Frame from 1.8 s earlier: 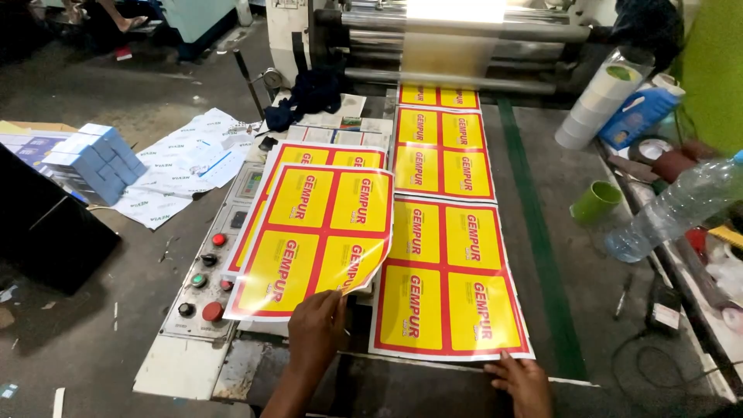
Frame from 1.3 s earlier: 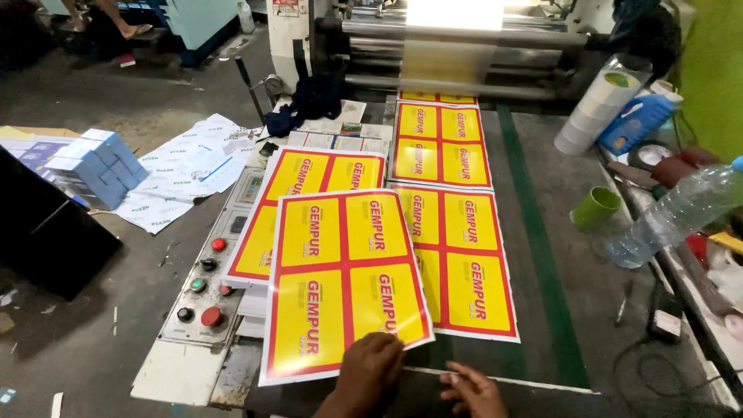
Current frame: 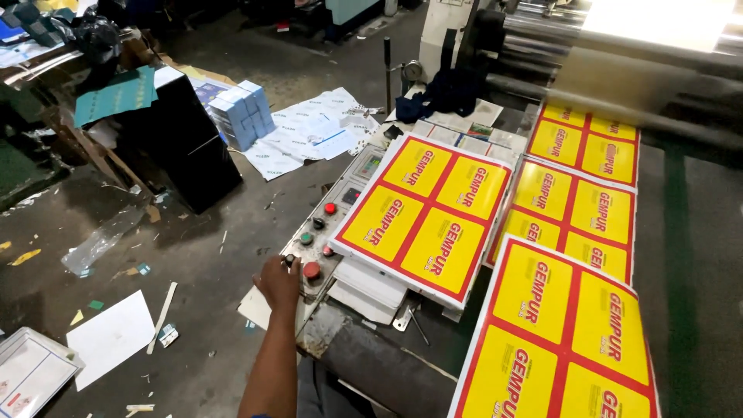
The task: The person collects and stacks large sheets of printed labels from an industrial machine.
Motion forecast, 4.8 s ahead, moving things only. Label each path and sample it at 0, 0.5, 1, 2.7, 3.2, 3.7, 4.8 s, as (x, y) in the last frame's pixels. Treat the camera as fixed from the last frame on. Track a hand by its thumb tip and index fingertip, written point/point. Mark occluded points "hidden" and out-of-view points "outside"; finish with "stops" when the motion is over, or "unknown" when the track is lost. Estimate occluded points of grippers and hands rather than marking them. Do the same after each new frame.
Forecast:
yellow and red label sheet: (426, 207) (426, 207) (426, 207) hidden hidden (537, 328) (554, 259)
yellow and red label sheet: hidden hidden hidden (415, 189) (417, 200) (422, 209) (444, 261)
left hand: (298, 260)/(283, 259) (287, 260)/(270, 258) (417, 292)/(409, 254) (431, 286)/(427, 268) (414, 290)/(415, 281) (423, 285)/(420, 276) (483, 366)/(481, 355)

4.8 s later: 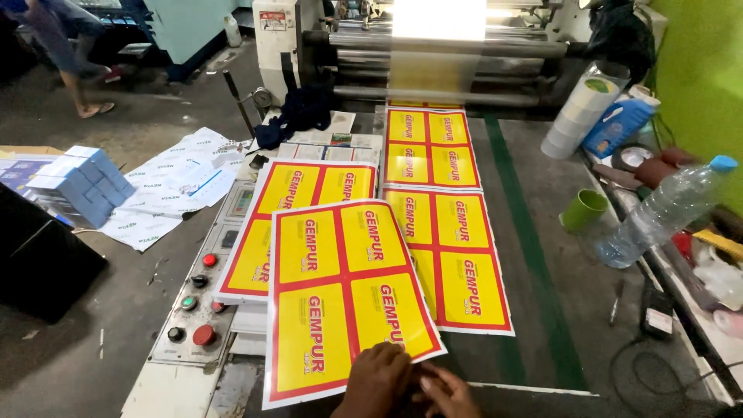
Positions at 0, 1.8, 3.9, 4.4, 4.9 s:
yellow and red label sheet: (345, 282) hidden (429, 193) stops
yellow and red label sheet: (308, 189) (318, 234) hidden hidden hidden
yellow and red label sheet: hidden (326, 169) (310, 230) (311, 235) (319, 259)
left hand: (407, 368)/(403, 358) (328, 310)/(322, 304) (328, 327)/(316, 300) (308, 301)/(305, 289) (329, 316)/(323, 312)

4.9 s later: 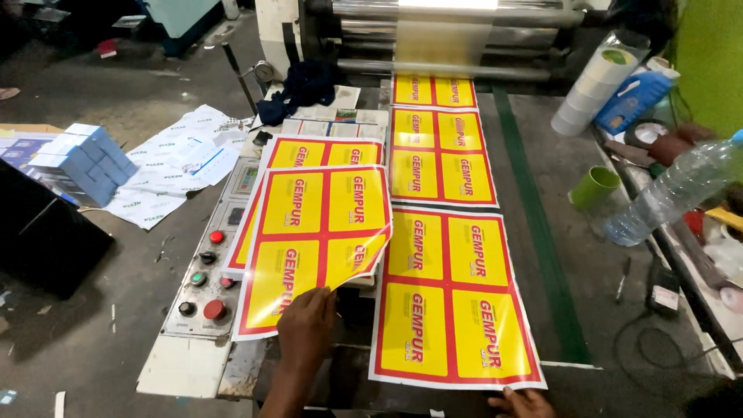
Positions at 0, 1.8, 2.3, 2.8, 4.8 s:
yellow and red label sheet: (322, 239) hidden hidden (448, 299) (435, 169)
yellow and red label sheet: (323, 154) (323, 154) (313, 210) (317, 226) hidden
left hand: (332, 295)/(326, 291) (335, 293)/(319, 269) (321, 296)/(321, 282) (329, 294)/(323, 288) (330, 304)/(318, 276)

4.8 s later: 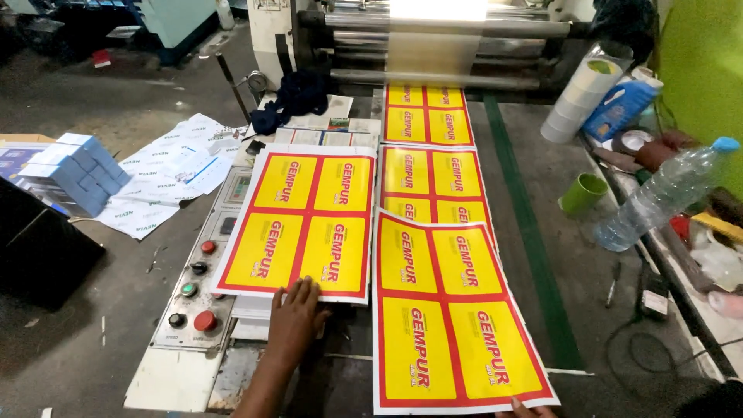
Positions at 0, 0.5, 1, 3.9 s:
yellow and red label sheet: hidden hidden (445, 298) (421, 108)
yellow and red label sheet: (305, 215) (305, 223) (315, 243) hidden
yellow and red label sheet: hidden (339, 284) (339, 284) (310, 248)
left hand: (327, 312)/(314, 284) (312, 288)/(307, 278) (332, 307)/(327, 302) (334, 307)/(329, 302)

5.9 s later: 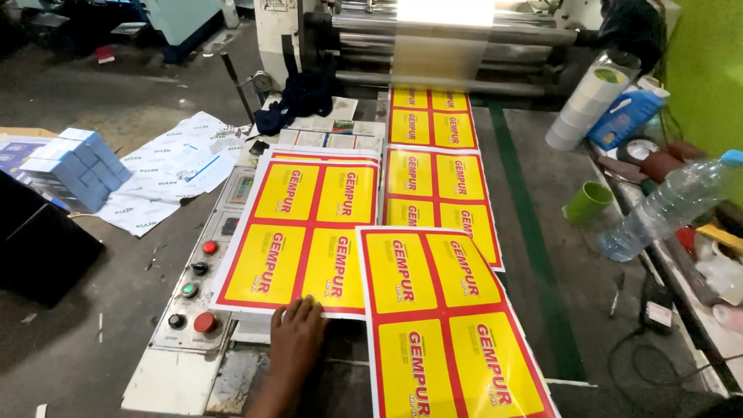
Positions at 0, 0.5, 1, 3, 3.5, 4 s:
yellow and red label sheet: (309, 228) (315, 233) (318, 250) hidden hidden (446, 306)
yellow and red label sheet: hidden (324, 170) (324, 170) (315, 231) (315, 241) (315, 251)
left hand: (326, 321)/(317, 304) (324, 305)/(318, 295) (335, 316)/(328, 312) (331, 316)/(326, 306) (340, 319)/(337, 310) (345, 325)/(340, 319)

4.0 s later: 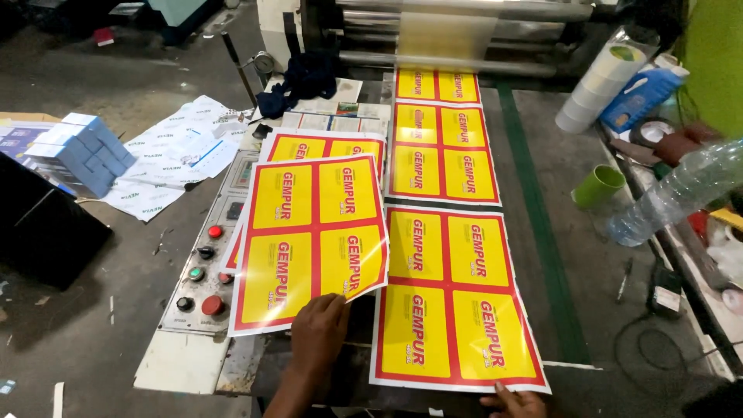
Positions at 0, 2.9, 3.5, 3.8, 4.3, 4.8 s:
yellow and red label sheet: (448, 287) (439, 75) (439, 75) (439, 75) hidden hidden
yellow and red label sheet: (316, 231) hidden (454, 106) stops
yellow and red label sheet: (323, 147) (312, 210) (318, 221) (331, 266) (339, 271) (347, 279)
left hand: (346, 306)/(342, 299) (321, 278)/(318, 275) (344, 308)/(344, 296) (399, 349)/(397, 336) (400, 348)/(394, 327) (398, 350)/(393, 330)

